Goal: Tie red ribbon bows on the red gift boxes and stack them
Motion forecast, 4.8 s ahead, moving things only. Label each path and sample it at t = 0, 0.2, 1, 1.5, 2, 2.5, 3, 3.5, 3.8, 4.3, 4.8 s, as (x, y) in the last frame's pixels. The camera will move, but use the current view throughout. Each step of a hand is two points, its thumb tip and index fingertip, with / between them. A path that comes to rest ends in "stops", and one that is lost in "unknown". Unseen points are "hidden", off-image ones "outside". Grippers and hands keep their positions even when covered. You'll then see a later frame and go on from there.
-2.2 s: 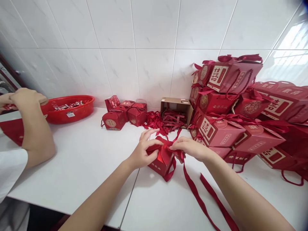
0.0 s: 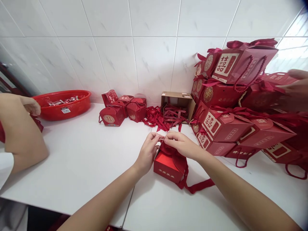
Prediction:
red gift box with gold lettering: (170, 165) (171, 166) (169, 163) (182, 175) (186, 186) (186, 189) (189, 190) (189, 190) (191, 194) outside hidden
red satin ribbon: (187, 184) (188, 185) (185, 153) (193, 163) (191, 176) (188, 182) (193, 180) (184, 175) (186, 175) (186, 187) (198, 189)
left hand: (159, 135)/(161, 140) (161, 137)/(161, 145) (143, 138)/(137, 138) (174, 157)/(164, 164) (168, 169)/(151, 178) (165, 179)/(151, 192) (155, 209)/(158, 213) (164, 184)/(162, 167) (137, 165)/(140, 160) (137, 148)/(136, 145) (186, 115)/(186, 113)
right hand: (164, 140)/(169, 146) (164, 141)/(169, 148) (184, 141)/(189, 146) (195, 165)/(196, 174) (203, 179)/(206, 186) (203, 184)/(204, 188) (219, 189)/(216, 193) (219, 179)/(216, 167) (228, 168)/(227, 168) (259, 144)/(249, 138) (269, 105)/(249, 114)

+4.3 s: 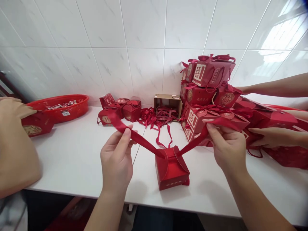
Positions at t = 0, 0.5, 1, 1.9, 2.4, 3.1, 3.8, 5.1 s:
red gift box with gold lettering: (172, 169) (176, 176) (177, 174) (173, 171) (171, 168) (171, 168) (175, 167) (170, 180)
red satin ribbon: (161, 153) (163, 146) (176, 109) (169, 131) (170, 157) (169, 160) (169, 154) (171, 168)
left hand: (130, 130)/(129, 128) (154, 106)/(156, 106) (180, 113)/(178, 127) (151, 132)/(148, 122) (131, 159)/(131, 158) (165, 163)/(153, 166) (166, 152)/(172, 152) (163, 170)/(158, 179)
right hand: (207, 125)/(205, 124) (197, 100)/(194, 106) (178, 115)/(177, 116) (191, 130)/(184, 126) (210, 152)/(208, 147) (180, 156)/(184, 151) (176, 154)/(179, 161) (184, 167)/(186, 168)

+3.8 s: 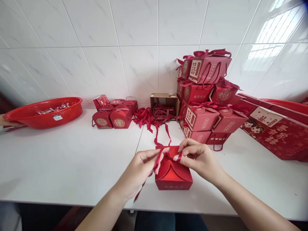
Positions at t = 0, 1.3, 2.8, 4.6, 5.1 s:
red gift box with gold lettering: (173, 171) (169, 185) (166, 185) (233, 68) (237, 69)
red satin ribbon: (167, 157) (170, 171) (163, 174) (231, 51) (238, 52)
left hand: (163, 155)/(170, 154) (161, 174)/(156, 184) (147, 170)/(147, 179) unknown
right hand: (174, 157)/(178, 163) (184, 169)/(186, 170) (191, 215)/(173, 151) (237, 63)/(237, 64) (247, 74)/(247, 59)

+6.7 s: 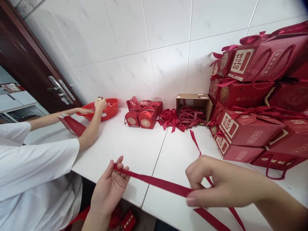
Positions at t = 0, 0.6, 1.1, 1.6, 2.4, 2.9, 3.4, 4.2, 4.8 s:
red gift box with gold lettering: (147, 119) (147, 119) (149, 120) (170, 173) (173, 180) (171, 182) (172, 180) (188, 193) (188, 189)
red satin ribbon: (161, 184) (189, 173) (232, 156) (206, 179) (200, 185) (194, 184) (193, 189) (190, 196) (190, 176)
left hand: (117, 163)/(120, 157) (137, 131)/(133, 128) (152, 124)/(143, 117) (159, 189)/(160, 150) (174, 167)/(179, 168) (168, 154)/(171, 160) (156, 174)/(155, 167) (160, 174)/(157, 167) (144, 163)/(142, 162)

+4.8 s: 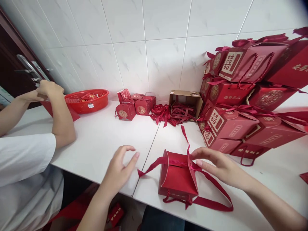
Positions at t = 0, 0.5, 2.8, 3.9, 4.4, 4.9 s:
red gift box with gold lettering: (178, 176) (175, 178) (170, 176) (174, 185) (185, 200) (185, 198)
red satin ribbon: (180, 164) (190, 172) (178, 163) (153, 158) (170, 153) (199, 128)
left hand: (136, 155)/(134, 154) (162, 164)/(153, 173) (139, 173)/(137, 159) (113, 128)/(116, 123) (171, 103)/(174, 107) (197, 129)/(186, 101)
right hand: (197, 161)/(194, 159) (198, 176)/(203, 178) (201, 170)/(192, 159) (234, 140)/(225, 136) (225, 104)/(210, 113) (201, 137)/(190, 128)

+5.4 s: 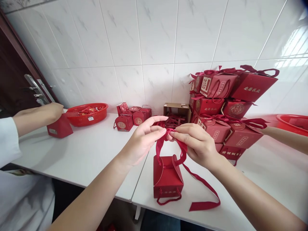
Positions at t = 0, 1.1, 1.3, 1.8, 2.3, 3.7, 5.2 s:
red gift box with gold lettering: (167, 177) (167, 176) (168, 176) (174, 177) (169, 171) (164, 182) (164, 184)
red satin ribbon: (169, 135) (167, 168) (165, 168) (169, 167) (168, 165) (167, 174) (159, 170)
left hand: (166, 129)/(170, 119) (157, 168)/(153, 171) (148, 166)/(147, 178) (160, 168)/(165, 168) (160, 170)/(167, 160) (152, 166)/(150, 173) (154, 169)/(151, 176)
right hand: (179, 141)/(168, 136) (177, 166)/(175, 160) (183, 168)/(188, 167) (181, 160)/(179, 162) (166, 167)/(167, 170) (183, 183)/(187, 179) (167, 175)/(164, 178)

